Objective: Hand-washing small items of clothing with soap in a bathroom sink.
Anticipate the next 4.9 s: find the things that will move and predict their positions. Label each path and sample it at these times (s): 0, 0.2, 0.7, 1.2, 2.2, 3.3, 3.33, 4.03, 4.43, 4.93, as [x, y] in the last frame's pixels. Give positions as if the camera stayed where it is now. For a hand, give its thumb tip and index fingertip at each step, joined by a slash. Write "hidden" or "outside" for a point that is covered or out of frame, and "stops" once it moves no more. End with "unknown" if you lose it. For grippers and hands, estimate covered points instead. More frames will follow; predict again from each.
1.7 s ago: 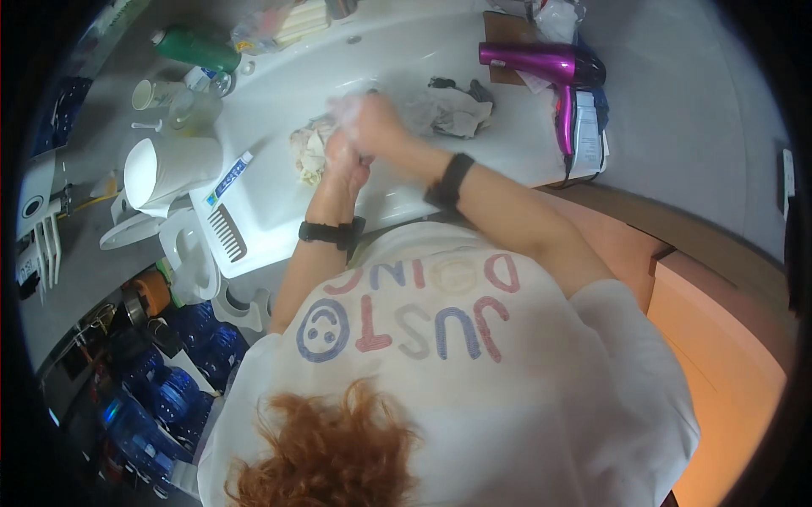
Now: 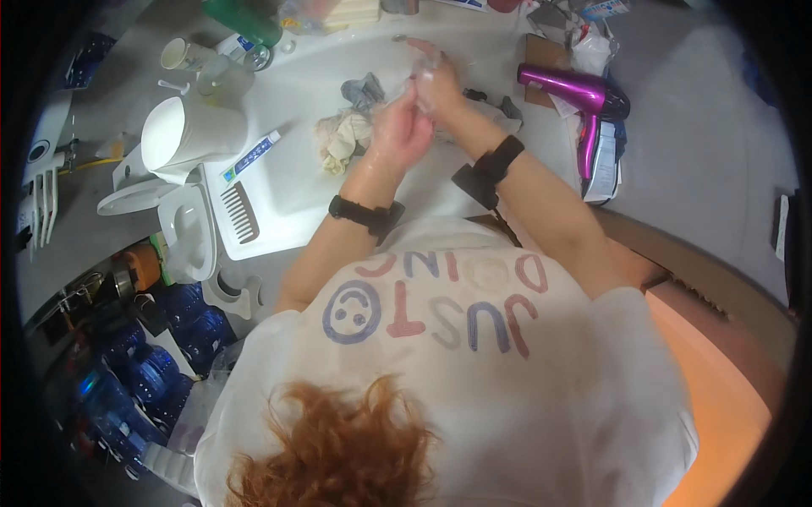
white sock: [424, 86] [385, 116] [419, 90] [396, 107] [433, 98] [411, 76] [407, 82] [403, 108] [475, 102] [422, 102]
left hand: [415, 88]/[430, 79] [383, 85]/[395, 71] [401, 78]/[423, 71] [389, 74]/[406, 61] [416, 95]/[424, 88] [372, 80]/[382, 79] [373, 80]/[384, 80] [395, 92]/[414, 94] [367, 76]/[378, 85] [394, 89]/[404, 84]
right hand: [404, 78]/[403, 55] [381, 103]/[376, 77] [399, 78]/[399, 55] [392, 95]/[384, 66] [449, 42]/[437, 60] [445, 69]/[435, 65] [438, 72]/[428, 67] [399, 114]/[400, 98] [479, 81]/[471, 79] [437, 73]/[425, 78]

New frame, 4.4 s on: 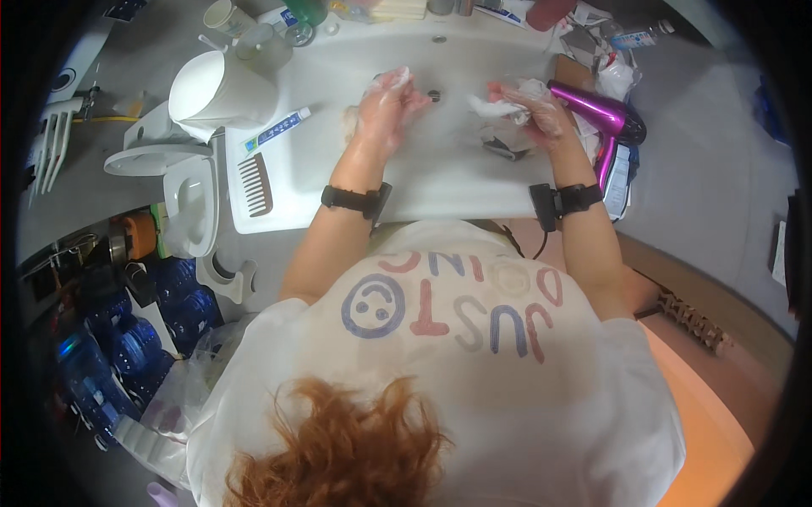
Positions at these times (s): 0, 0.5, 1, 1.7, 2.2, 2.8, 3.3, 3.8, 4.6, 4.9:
white sock: [502, 108] [452, 101] [461, 96] [448, 93] [464, 105] [448, 123] [431, 119] [429, 101] stops
left hand: [403, 69]/[412, 79] [425, 86]/[435, 84] [460, 103]/[449, 86] [453, 87]/[446, 84] [442, 74]/[469, 75] [437, 88]/[462, 94] [428, 83]/[449, 88] [408, 73]/[434, 77] [408, 75]/[417, 75] [423, 79]/[425, 75]
right hand: [509, 88]/[501, 85] [472, 74]/[459, 78] [491, 80]/[477, 73] [467, 102]/[466, 93] [536, 91]/[528, 87] [443, 92]/[446, 90] [417, 116]/[428, 112] [479, 60]/[466, 79] [460, 78]/[460, 78] [455, 80]/[459, 74]

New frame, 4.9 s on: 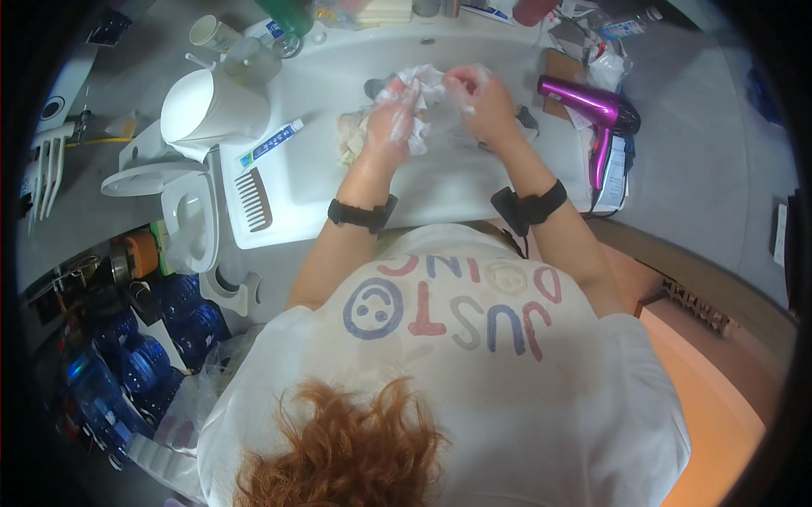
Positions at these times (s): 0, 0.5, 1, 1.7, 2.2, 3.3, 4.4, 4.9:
white sock: [421, 101] [418, 101] [420, 99] [429, 124] [438, 127] [431, 108] [431, 132] [418, 136]
left hand: [417, 82]/[418, 79] [410, 82]/[413, 83] [403, 71]/[432, 73] [419, 89]/[445, 96] [413, 86]/[438, 93] [402, 84]/[425, 87] [411, 101]/[430, 99] [396, 106]/[417, 106]
right hand: [449, 82]/[453, 76] [462, 70]/[463, 71] [465, 73]/[452, 78] [418, 88]/[422, 79] [425, 71]/[434, 71] [458, 80]/[453, 88] [411, 107]/[419, 111] [423, 115]/[424, 109]

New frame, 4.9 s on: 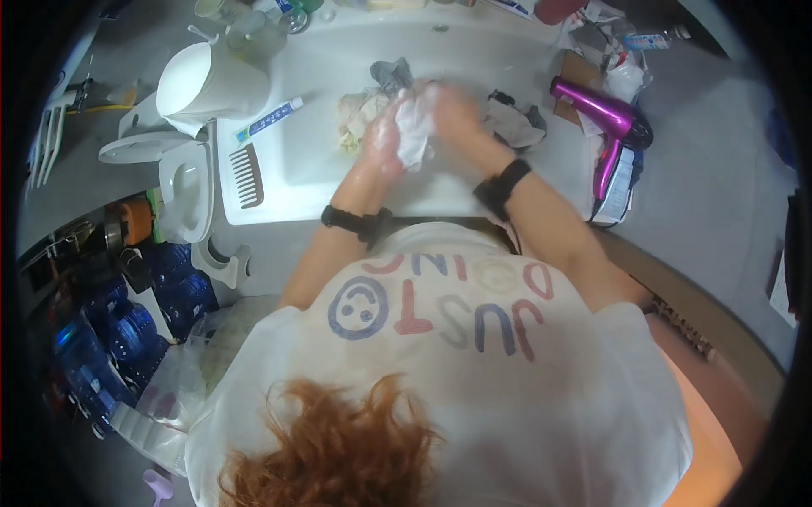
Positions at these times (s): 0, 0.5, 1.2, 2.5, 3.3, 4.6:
white sock: [414, 128] [400, 111] [354, 111] stops
left hand: [395, 94]/[418, 95] [379, 92]/[394, 94] [421, 79]/[419, 88] [421, 74]/[435, 85] [402, 69]/[403, 65] [440, 83]/[440, 75]
right hand: [424, 104]/[426, 99] [415, 85]/[422, 89] [474, 85]/[470, 85] [464, 79]/[464, 57] [512, 62]/[496, 72] [493, 84]/[484, 86]

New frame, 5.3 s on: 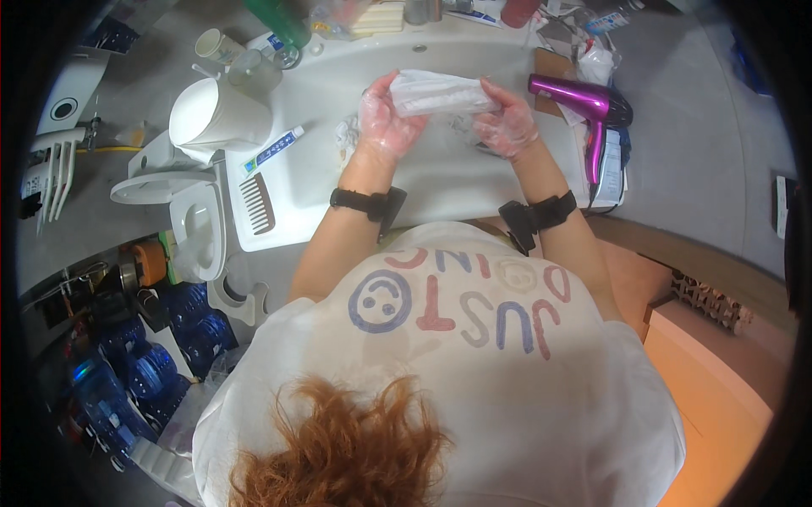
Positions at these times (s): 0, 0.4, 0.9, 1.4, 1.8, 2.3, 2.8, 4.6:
white sock: [438, 94] [435, 97] [403, 98] [400, 104] [421, 99] [415, 95] [411, 87] [436, 93]
left hand: [395, 76]/[412, 69] [398, 72]/[423, 70] [414, 90]/[436, 95] [408, 87]/[425, 88] [423, 87]/[436, 86] [396, 81]/[401, 81] [410, 96]/[413, 98] [401, 79]/[427, 81]
right hand: [488, 80]/[472, 88] [462, 88]/[449, 93] [403, 114]/[402, 91] [411, 107]/[410, 101] [420, 85]/[420, 75] [435, 100]/[447, 85] [441, 87]/[433, 92] [462, 77]/[460, 59]

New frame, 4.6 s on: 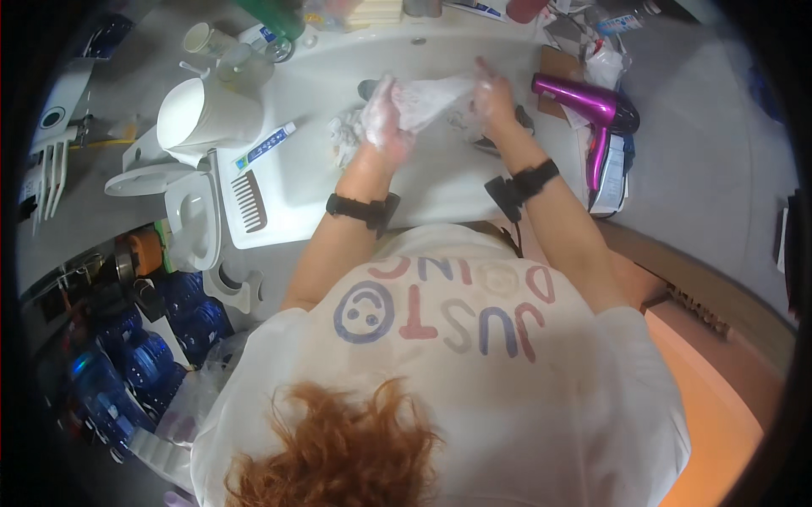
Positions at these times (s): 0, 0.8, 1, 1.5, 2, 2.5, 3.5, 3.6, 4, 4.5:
white sock: [426, 99] [408, 99] [361, 126] [346, 130] stops
white sock: hidden hidden [460, 123] [421, 100] [399, 107] [422, 109] [415, 112] [431, 111] [400, 111] [435, 96]
left hand: [393, 78]/[420, 80] [365, 82]/[379, 84] [344, 119]/[336, 122] [401, 84]/[423, 87] [413, 91]/[426, 98] [426, 97]/[439, 100] [426, 93]/[436, 105] [431, 94]/[440, 105] [420, 85]/[433, 88] [421, 82]/[437, 94]
right hand: [458, 75]/[455, 56] [444, 86]/[443, 80] [463, 112]/[466, 104] [442, 89]/[436, 83] [399, 111]/[402, 91] [427, 97]/[423, 76] [417, 89]/[419, 77] [429, 75]/[434, 72] [397, 108]/[402, 90] [448, 63]/[451, 72]

